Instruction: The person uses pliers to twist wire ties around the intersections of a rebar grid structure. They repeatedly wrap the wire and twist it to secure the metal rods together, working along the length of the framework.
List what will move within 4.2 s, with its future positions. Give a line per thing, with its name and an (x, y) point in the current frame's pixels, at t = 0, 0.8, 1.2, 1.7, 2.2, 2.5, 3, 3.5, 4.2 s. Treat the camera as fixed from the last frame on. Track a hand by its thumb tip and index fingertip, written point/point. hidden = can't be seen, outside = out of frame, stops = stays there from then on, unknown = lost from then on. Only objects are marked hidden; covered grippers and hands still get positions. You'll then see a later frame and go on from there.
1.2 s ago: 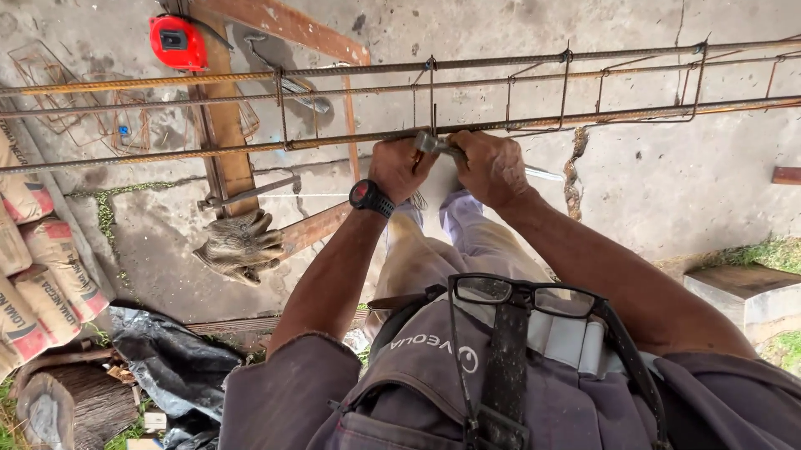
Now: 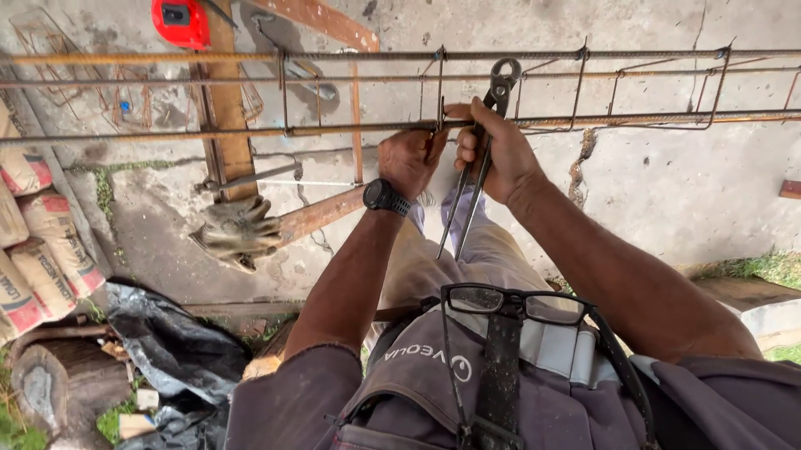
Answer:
long-handled steel pliers: (483, 144) (471, 149) (467, 148) (463, 147) (462, 181) (488, 231) (497, 234) (506, 195) (516, 218)
bundle of tie wires: hidden hidden hidden hidden (530, 108) (532, 116) (509, 122) (496, 119) (496, 131)
left hand: (449, 128)/(428, 155) (444, 133)/(423, 161) (438, 146)/(431, 152) (454, 137)/(452, 161) (514, 124)/(483, 131) (518, 128)/(478, 119) (508, 130)/(488, 127) (506, 131)/(463, 126) (502, 151)/(488, 158)
right hand: (468, 104)/(451, 113) (438, 129)/(438, 120) (429, 128)/(438, 128) (431, 130)/(436, 125) (444, 145)/(452, 139) (474, 213)/(475, 198) (488, 247)/(488, 251) (490, 200)/(513, 217) (504, 229)/(521, 262)

